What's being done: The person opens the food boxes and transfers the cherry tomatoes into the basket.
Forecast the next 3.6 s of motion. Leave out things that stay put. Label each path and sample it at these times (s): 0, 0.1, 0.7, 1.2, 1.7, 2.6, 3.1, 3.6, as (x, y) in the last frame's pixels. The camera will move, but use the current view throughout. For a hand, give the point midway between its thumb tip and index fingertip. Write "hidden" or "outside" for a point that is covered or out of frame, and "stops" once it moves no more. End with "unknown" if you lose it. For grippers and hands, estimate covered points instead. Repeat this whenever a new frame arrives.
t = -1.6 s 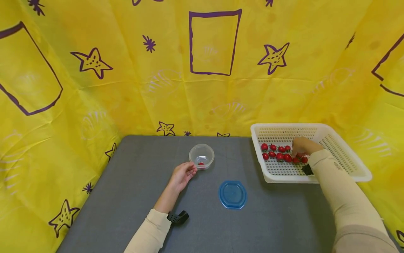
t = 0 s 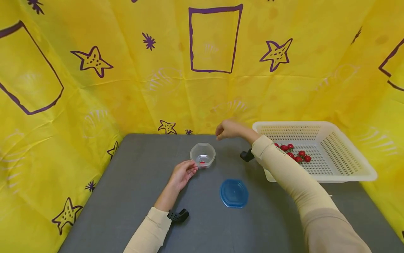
red cherry tomato: (202, 162) (202, 162) hidden hidden hidden (209, 143) (231, 128) hidden
right hand: (214, 139) (210, 142) (197, 159) (199, 163) (198, 163) (205, 146) (227, 130) unknown

